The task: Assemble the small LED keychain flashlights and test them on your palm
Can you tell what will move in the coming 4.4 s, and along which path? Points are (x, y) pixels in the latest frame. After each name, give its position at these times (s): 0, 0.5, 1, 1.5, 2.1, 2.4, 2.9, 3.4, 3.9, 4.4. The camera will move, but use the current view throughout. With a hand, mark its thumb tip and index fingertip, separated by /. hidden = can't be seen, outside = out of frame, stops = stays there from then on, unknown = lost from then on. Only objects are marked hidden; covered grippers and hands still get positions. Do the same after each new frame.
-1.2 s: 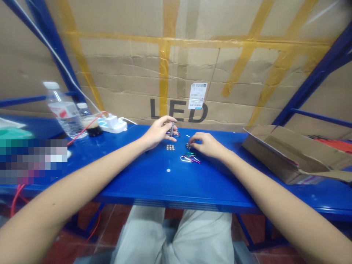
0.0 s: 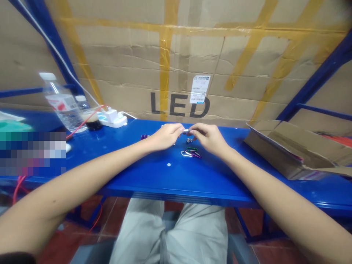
silver mini flashlight: (184, 131) (184, 134) (184, 135) (185, 134) (178, 131) (181, 151) (178, 148) (180, 135) stops
silver carabiner clip: (186, 154) (186, 154) (186, 154) (186, 154) (186, 154) (186, 154) (184, 156) (187, 142) (187, 138) (188, 136)
left hand: (185, 128)/(182, 137) (187, 136)/(186, 137) (187, 136)/(186, 137) (186, 136)/(187, 139) (181, 135)/(183, 132) (182, 155)/(184, 157) (176, 154)/(177, 156) (183, 140)/(181, 141) (186, 134)/(181, 139) (186, 137)/(180, 139)
right hand: (190, 131)/(189, 134) (187, 135)/(194, 143) (187, 136)/(195, 144) (190, 137)/(194, 142) (188, 134)/(190, 138) (190, 138)/(190, 142) (188, 140)/(187, 143) (185, 140)/(185, 142) (186, 136)/(188, 134) (187, 136)/(187, 135)

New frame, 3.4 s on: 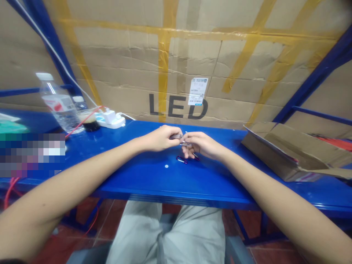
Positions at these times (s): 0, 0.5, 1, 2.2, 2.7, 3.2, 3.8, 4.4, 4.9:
silver carabiner clip: (185, 143) (185, 139) (186, 137) (184, 137) (187, 135) stops
left hand: (181, 141)/(179, 142) (183, 136)/(178, 140) (184, 138)/(178, 140) (182, 137)/(176, 141) (185, 135)/(176, 140) (185, 135)/(178, 140) (186, 136)/(183, 136) stops
right hand: (183, 141)/(182, 143) (183, 138)/(185, 136) (184, 137)/(185, 136) (185, 137)/(185, 138) (188, 135)/(191, 134) (188, 136)/(194, 134) (186, 135)/(194, 136) (188, 138)/(191, 139) (187, 139)/(191, 141)

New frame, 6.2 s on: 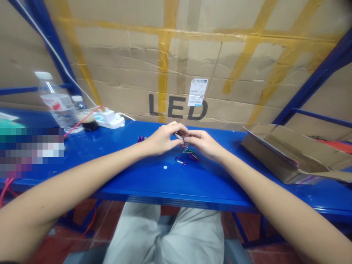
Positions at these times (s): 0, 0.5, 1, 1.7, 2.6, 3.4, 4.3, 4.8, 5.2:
silver mini flashlight: (179, 137) (182, 137) (186, 137) stops
left hand: (183, 141)/(187, 135) (169, 110)/(183, 121) (160, 106)/(181, 118) stops

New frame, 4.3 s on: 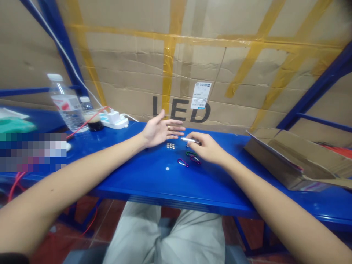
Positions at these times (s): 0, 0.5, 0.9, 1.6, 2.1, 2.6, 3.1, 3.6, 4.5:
silver mini flashlight: (188, 139) (190, 138) (190, 138) (190, 138) (190, 138) (183, 135) (171, 127) (173, 131) (167, 134)
left hand: (165, 109)/(183, 123) (164, 109)/(183, 123) (165, 109)/(184, 123) (166, 109)/(184, 123) (187, 139)/(185, 137) (181, 135)/(179, 132) (170, 128)/(166, 126) (171, 133)/(168, 131) (162, 133)/(161, 133)
right hand: (189, 143)/(186, 144) (192, 142)/(187, 142) (191, 142)/(187, 142) (192, 140)/(188, 142) (192, 144)/(189, 137) (190, 142)/(187, 133) (196, 138)/(193, 134) (193, 141)/(191, 138) (193, 141)/(191, 139)

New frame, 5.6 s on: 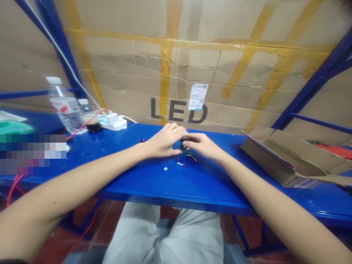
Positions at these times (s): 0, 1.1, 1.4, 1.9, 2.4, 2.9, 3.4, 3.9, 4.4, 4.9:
stack of button batteries: (166, 147) (166, 147) (166, 147) (167, 146) (165, 145) (168, 146) (184, 143) (184, 143) (185, 142) hidden
left hand: (183, 151)/(189, 139) (164, 147)/(166, 149) (164, 147)/(168, 148) (165, 148)/(167, 148) (162, 149)/(164, 149) (165, 149)/(167, 150) (184, 145)/(185, 144) stops
right hand: (183, 143)/(182, 144) (184, 144)/(186, 146) (184, 145)/(186, 146) (183, 145)/(187, 147) (184, 146)/(184, 146) (184, 148)/(182, 145) (183, 147)/(183, 145) (181, 148)/(182, 146) (183, 146)/(183, 144) (190, 140)/(180, 141)

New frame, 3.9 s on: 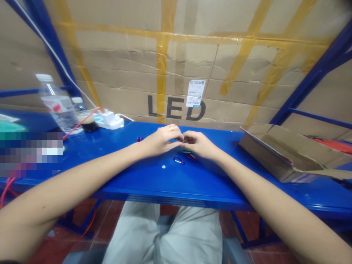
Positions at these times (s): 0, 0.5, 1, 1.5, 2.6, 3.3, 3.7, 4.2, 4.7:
green mini flashlight: (183, 141) (183, 140) (183, 138) (184, 137) (187, 134) (185, 136) stops
right hand: (179, 145)/(180, 144) (181, 144)/(181, 142) (188, 138)/(178, 139) (187, 136)/(178, 136) (184, 135)/(185, 131) (186, 133)/(186, 131) (186, 134)/(186, 133) (185, 133)/(185, 133) (185, 138)/(182, 136)

